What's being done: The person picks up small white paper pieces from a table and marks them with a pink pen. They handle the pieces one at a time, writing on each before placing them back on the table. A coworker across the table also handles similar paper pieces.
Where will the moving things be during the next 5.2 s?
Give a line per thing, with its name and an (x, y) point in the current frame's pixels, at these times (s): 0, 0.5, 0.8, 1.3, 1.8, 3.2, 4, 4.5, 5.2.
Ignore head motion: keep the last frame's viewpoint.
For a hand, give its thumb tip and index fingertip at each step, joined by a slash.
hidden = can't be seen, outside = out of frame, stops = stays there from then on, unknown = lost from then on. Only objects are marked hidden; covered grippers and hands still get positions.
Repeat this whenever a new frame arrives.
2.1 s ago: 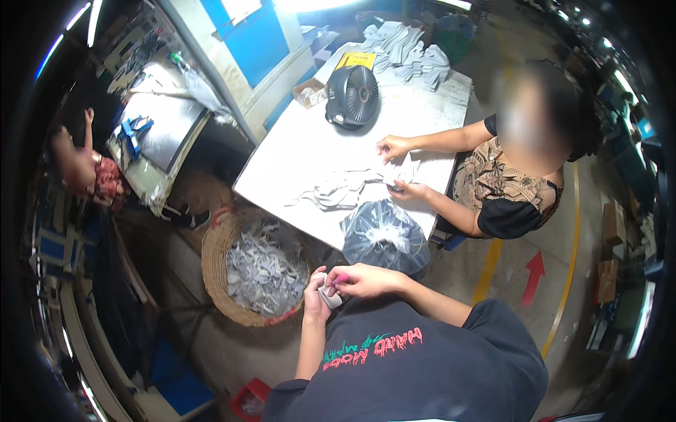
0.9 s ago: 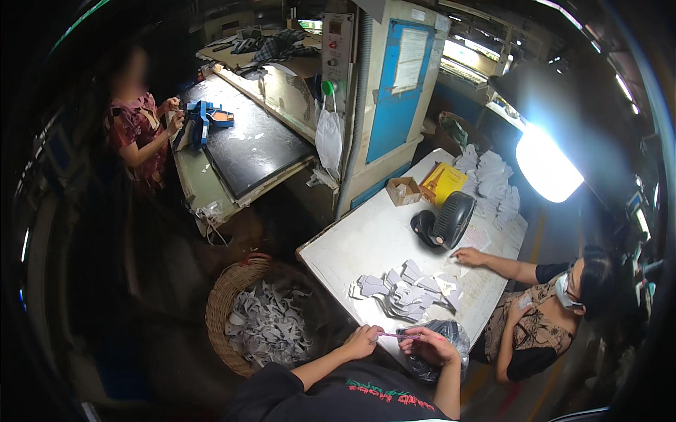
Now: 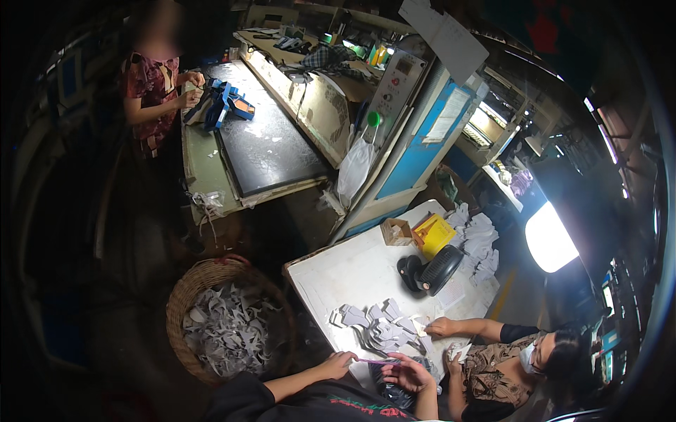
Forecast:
small stack of grey-white paper pieces: hidden hidden hidden (342, 360) (337, 360) (320, 334) hidden hidden hidden
left hand: (347, 366)/(357, 358) (347, 365)/(357, 358) (346, 365)/(357, 357) (344, 364)/(353, 357) (339, 365)/(348, 358) (342, 328)/(349, 329) (448, 76)/(435, 43) (457, 72)/(455, 44) (448, 64)/(440, 25)
right hand: (402, 362)/(388, 356) (405, 358)/(388, 354) (402, 360)/(390, 361) (399, 361)/(390, 359) (398, 361)/(387, 357) (389, 355)/(376, 363) (399, 352)/(390, 360) stops

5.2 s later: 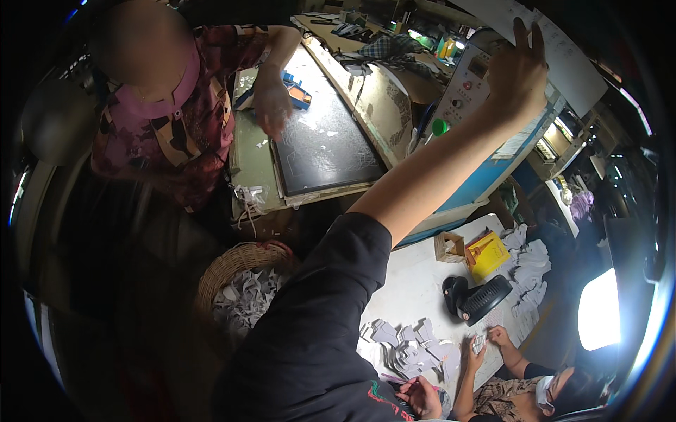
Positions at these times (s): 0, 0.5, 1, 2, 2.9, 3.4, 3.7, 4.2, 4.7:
long white paper sheet with a number table: (539, 44) (544, 52) (481, 164) (362, 298) (358, 287) stops
left hand: (534, 78)/(526, 27) (517, 37)/(508, 23) unknown

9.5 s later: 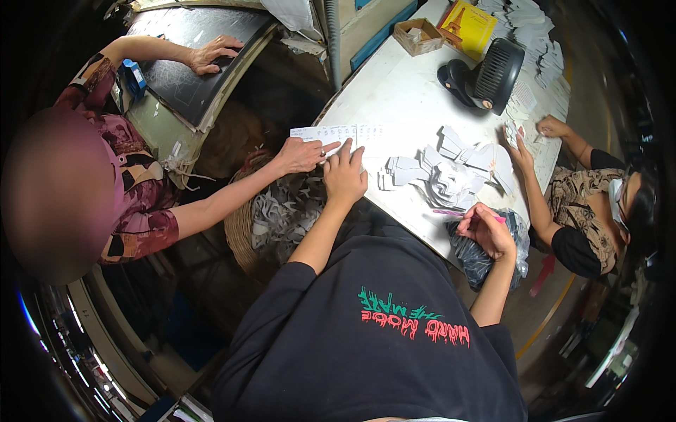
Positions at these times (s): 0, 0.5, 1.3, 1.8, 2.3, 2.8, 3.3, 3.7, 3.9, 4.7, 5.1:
pink pen: (464, 213) (464, 214) (464, 216) (464, 215) (464, 215) (464, 214) (464, 215) (464, 216) (455, 224) hidden hidden
pink pen cap: (501, 219) (501, 220) (500, 222) (501, 221) (501, 220) (500, 222) (500, 221) (498, 225) (489, 235) hidden hidden
small stack of grey-white paper pieces: hidden hidden hidden hidden hidden hidden hidden hidden (343, 211) (411, 223) (388, 202)
single grey-white paper piece: hidden hidden hidden hidden hidden hidden hidden hidden hidden (421, 235) (400, 210)
left hand: (361, 171)/(361, 148) (361, 172)/(361, 149) (361, 172)/(361, 149) (362, 172)/(360, 148) (362, 172)/(360, 148) (365, 172)/(366, 146) (352, 166)/(359, 141) (321, 164)/(319, 152) (337, 192)/(339, 180) (428, 231)/(424, 217) (406, 209)/(398, 194)
right hand: (480, 205)/(470, 217) (480, 206)/(470, 217) (480, 208)/(470, 218) (481, 206)/(470, 217) (481, 207)/(471, 217) (480, 207)/(471, 218) (479, 207)/(470, 217) (478, 211)/(468, 221) (464, 224)/(459, 233) (405, 234)/(402, 221) (402, 222)/(393, 215)

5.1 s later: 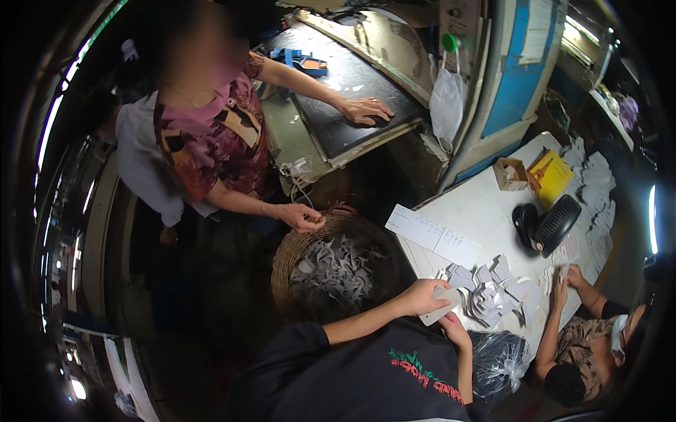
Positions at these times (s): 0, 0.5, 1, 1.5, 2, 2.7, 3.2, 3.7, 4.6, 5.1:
pink pen: hidden (431, 316) (450, 321) (461, 323) (459, 328) (455, 325) (458, 326) (462, 326) (456, 326) (451, 331)
pink pen cap: hidden hidden (466, 326) (472, 325) (470, 333) (460, 329) (466, 330) (468, 329) (462, 330) (459, 337)
small stack of grey-white paper pieces: (437, 294) (420, 283) (452, 288) (423, 256) (426, 257) (425, 258) (425, 258) (425, 259) (427, 258) (432, 304)
single grey-white paper piece: (440, 306) (451, 294) (491, 309) (499, 315) (507, 315) (500, 305) (502, 305) (502, 303) (491, 298) (487, 304)
left hand: (448, 305)/(447, 292) (431, 290)/(428, 279) (461, 293)/(464, 284) (427, 260)/(436, 241) (428, 260)/(435, 242) (428, 260)/(434, 243) (427, 261)/(433, 243) (428, 262)/(434, 243) (429, 262)/(435, 247) (439, 313)/(443, 309)
right hand: (435, 317)/(430, 309) (440, 306)/(429, 317) (454, 314)/(444, 322) (457, 317)/(451, 330) (460, 321)/(449, 336) (455, 317)/(449, 326) (456, 319)/(448, 330) (458, 319)/(451, 333) (454, 317)/(448, 331) (445, 326)/(440, 336)

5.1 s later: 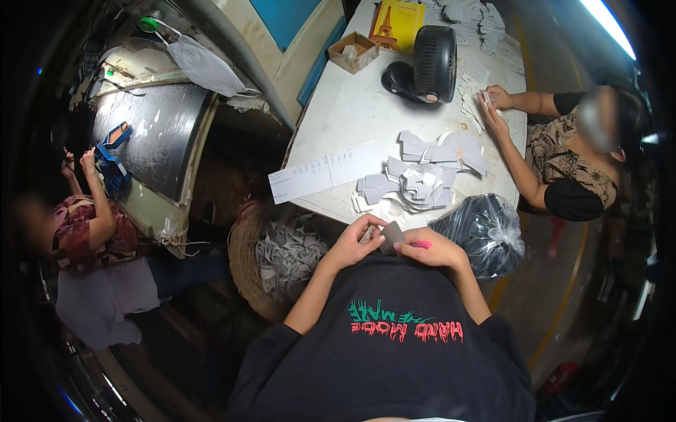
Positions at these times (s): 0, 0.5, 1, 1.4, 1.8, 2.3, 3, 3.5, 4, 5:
pink pen: (409, 245) (420, 244) (422, 244) (428, 217) (400, 257) (491, 232) (465, 246) (471, 281) (481, 266) (482, 283)
pink pen cap: (421, 244) (445, 239) (452, 248) (425, 196) (378, 252) (346, 219) (389, 225) (379, 220) (387, 227) (403, 252)
small stack of grey-white paper pieces: (369, 235) (380, 232) (386, 237) (379, 230) (362, 252) (355, 246) (347, 240) (376, 262) (391, 275) (395, 288)
single grey-white paper piece: (391, 237) (412, 239) (412, 239) (412, 239) (412, 239) (412, 239) (400, 230) (405, 227) (416, 243) (431, 270)
left hand: (383, 238)/(383, 230) (387, 228)/(383, 224) (396, 234)/(397, 232) (393, 225)/(391, 232) (385, 249)/(376, 252) (344, 215)/(346, 221) (389, 236)/(384, 224) (394, 216)/(397, 201) (407, 230)/(419, 207) (423, 258)/(431, 255)
right hand: (398, 247)/(403, 255) (420, 233)/(413, 252) (425, 235)/(412, 239) (422, 228)/(418, 233) (409, 266)/(415, 261) (493, 246)/(488, 239) (472, 252)/(464, 251) (484, 256)/(474, 249) (496, 246)/(466, 236) (468, 239)/(447, 253)

